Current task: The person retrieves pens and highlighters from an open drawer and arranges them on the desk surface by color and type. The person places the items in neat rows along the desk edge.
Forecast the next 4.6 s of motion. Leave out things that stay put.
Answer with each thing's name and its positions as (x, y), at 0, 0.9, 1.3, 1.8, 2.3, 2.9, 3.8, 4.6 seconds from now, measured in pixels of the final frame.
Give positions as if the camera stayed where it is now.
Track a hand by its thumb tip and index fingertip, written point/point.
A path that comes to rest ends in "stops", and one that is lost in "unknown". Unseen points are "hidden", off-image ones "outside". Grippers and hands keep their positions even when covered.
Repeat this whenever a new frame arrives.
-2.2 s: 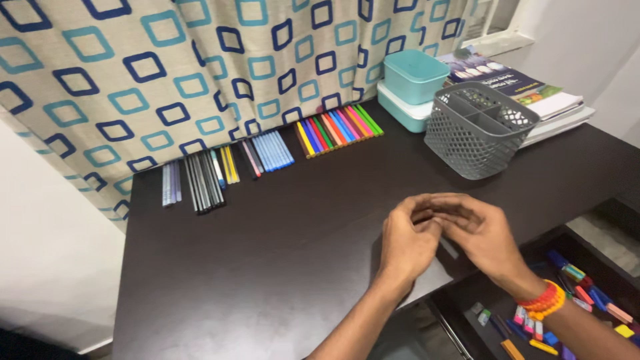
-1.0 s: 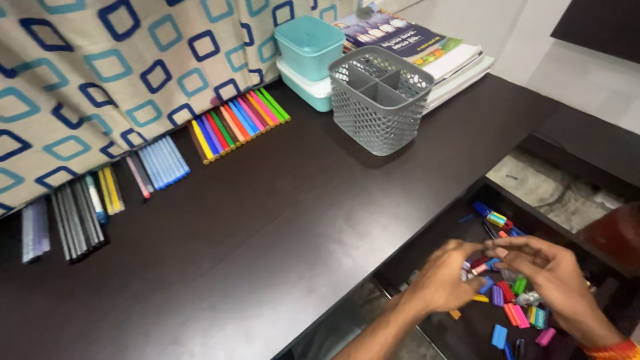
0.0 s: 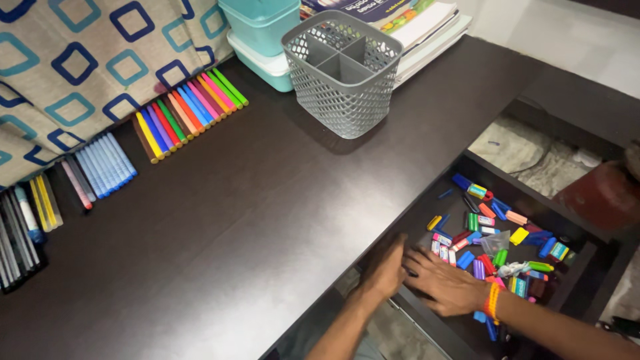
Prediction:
yellow pen cap: hidden hidden hidden hidden hidden hidden (476, 240) (486, 218)
light green pen cap: (540, 266) (540, 266) (530, 277) (518, 290) (479, 265) (498, 267) (483, 241) (503, 204)
white and orange eraser: hidden hidden hidden hidden hidden (490, 268) (495, 237) (521, 195)
left hand: (398, 269)/(400, 237) (417, 284)/(413, 253) (425, 289)/(416, 253) (424, 287)/(416, 257) (425, 287)/(417, 260) (422, 281)/(419, 259) (469, 233)/(448, 213) (484, 236)/(480, 222)
right hand: (419, 301)/(405, 279) (438, 236)/(458, 208) (527, 261)/(526, 233) (526, 312)/(500, 247) (461, 288)/(459, 249) (483, 255)/(473, 250) (533, 210)/(479, 210) (514, 197)/(510, 170)

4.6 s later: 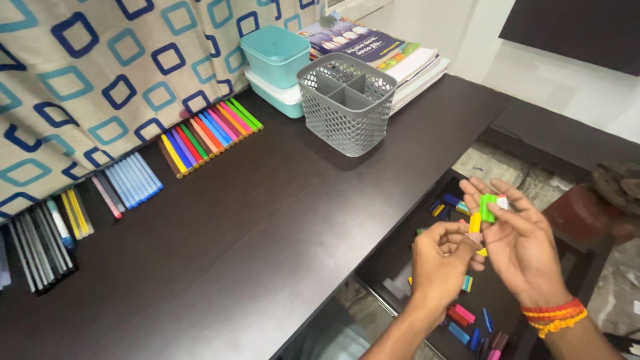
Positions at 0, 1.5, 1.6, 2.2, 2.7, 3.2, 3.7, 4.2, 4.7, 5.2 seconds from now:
yellow pen cap: (475, 223) (304, 149) (298, 147) stops
light green pen cap: (487, 208) hidden hidden (312, 144) (298, 136) stops
white and orange eraser: (502, 203) hidden hidden (306, 149) stops
left hand: (475, 238)/(471, 227) (287, 177)/(283, 164) (286, 174)/(281, 160) (291, 167)/(279, 148) (291, 167)/(280, 150) (291, 167)/(280, 147) (291, 167)/(280, 148) (291, 171)/(278, 152) (298, 195)/(284, 178) (343, 205)/(342, 187)
right hand: (497, 205)/(492, 183) (302, 157)/(292, 141) (298, 154)/(288, 140) (302, 146)/(298, 130) (291, 149)/(289, 138) (304, 149)/(294, 137) (308, 147)/(295, 130) (299, 147)/(288, 125) (307, 180)/(302, 148) (355, 207)/(347, 178)

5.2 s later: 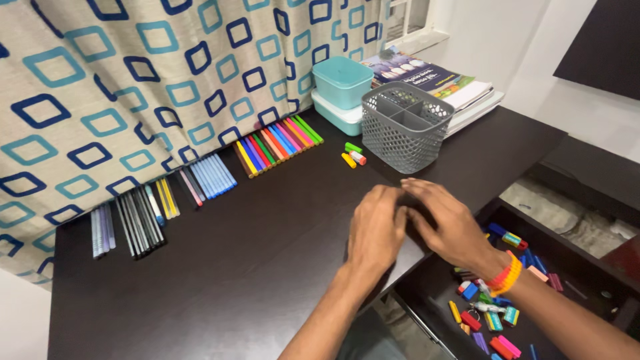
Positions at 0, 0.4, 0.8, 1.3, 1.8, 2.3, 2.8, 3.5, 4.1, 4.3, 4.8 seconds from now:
blue pen cap: (470, 291) (470, 291) (470, 291) (470, 291) hidden hidden hidden (473, 292) (492, 275) (503, 252) (531, 231)
green pen cap: hidden hidden hidden hidden hidden (487, 307) (482, 304) (476, 301) (489, 284) (493, 255) (514, 239)
white eraser with red sleeve: hidden hidden hidden hidden hidden (484, 299) (482, 296) (478, 283) (500, 275) (509, 270) (539, 245)
left hand: (401, 210)/(402, 194) (483, 229)/(487, 206) (508, 262)/(513, 245) (463, 300)/(464, 282) (463, 307)/(465, 300) (460, 309)/(460, 293) (455, 305)/(460, 301) (468, 292)/(467, 278) (483, 267)/(486, 254) (502, 260)/(495, 254) (538, 243)/(524, 225)
right hand: (411, 213)/(407, 186) (491, 223)/(487, 197) (517, 256)/(504, 228) (488, 293)/(489, 275) (479, 307)/(482, 286) (483, 312)/(479, 290) (481, 303)/(480, 294) (492, 270)/(470, 279) (501, 260)/(489, 256) (525, 243)/(504, 241) (558, 215)/(514, 208)

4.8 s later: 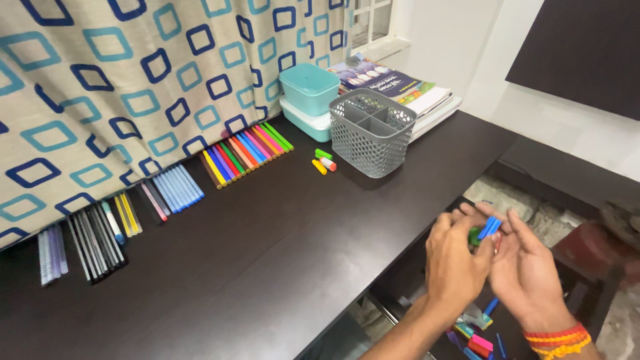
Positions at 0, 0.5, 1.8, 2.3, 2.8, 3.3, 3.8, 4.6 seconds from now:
blue pen cap: (489, 228) (421, 194) (314, 171) (297, 160) (307, 169) (315, 170) stops
green pen cap: (474, 237) hidden (321, 166) (312, 166) (304, 166) (309, 163) stops
white eraser with red sleeve: (496, 241) hidden (328, 183) (318, 174) (321, 173) (326, 174) stops
left hand: (495, 239)/(482, 222) (424, 199)/(416, 189) (325, 170)/(318, 161) (303, 156)/(293, 158) (299, 168)/(296, 166) (306, 168)/(305, 165) (304, 169)/(300, 161) (304, 173)/(301, 168)
right hand: (512, 212)/(473, 207) (443, 169)/(405, 171) (338, 149)/(317, 151) (328, 153)/(325, 147) (331, 154)/(329, 149) (334, 169)/(330, 149) stops

